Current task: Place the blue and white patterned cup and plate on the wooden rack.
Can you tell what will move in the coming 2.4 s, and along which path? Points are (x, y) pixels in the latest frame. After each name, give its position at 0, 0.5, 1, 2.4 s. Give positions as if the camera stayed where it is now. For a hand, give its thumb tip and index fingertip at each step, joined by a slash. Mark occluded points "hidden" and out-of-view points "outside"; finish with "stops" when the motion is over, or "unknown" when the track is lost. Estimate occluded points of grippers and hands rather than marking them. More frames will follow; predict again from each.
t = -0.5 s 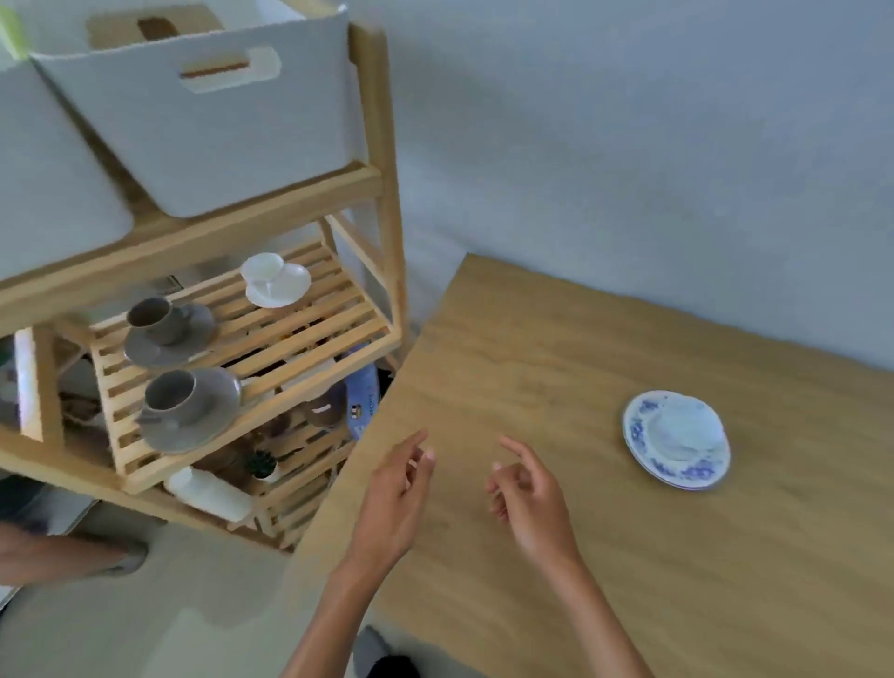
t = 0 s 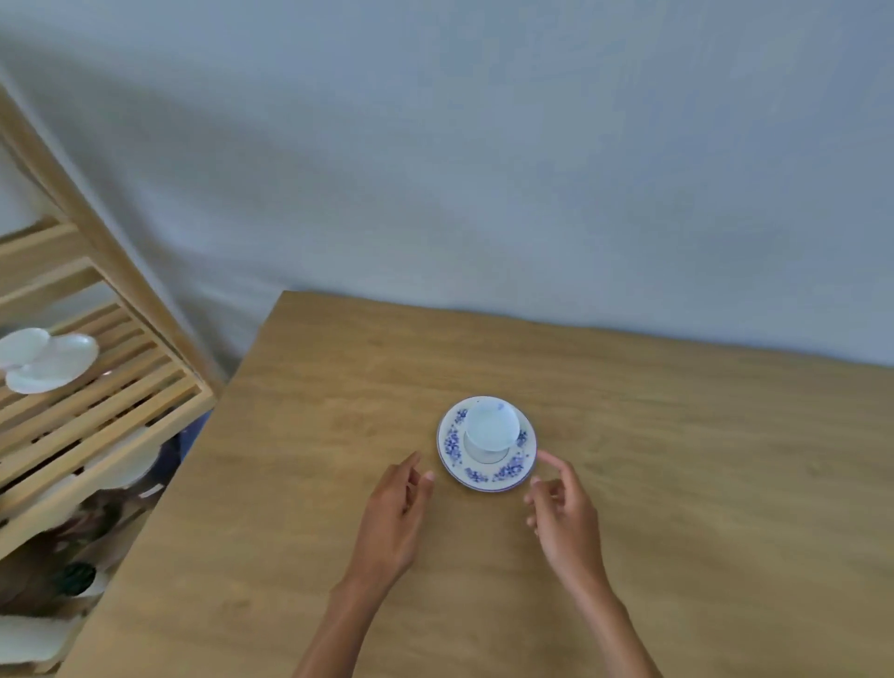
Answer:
blue and white patterned cup and plate: (487, 443) (488, 441) (444, 461) (105, 434)
left hand: (428, 473)/(423, 450) (452, 460)/(454, 428) (400, 483)/(409, 455) (50, 470)/(43, 441)
right hand: (536, 483)/(531, 457) (519, 458)/(527, 421) (475, 481)/(487, 434) (140, 434)/(148, 392)

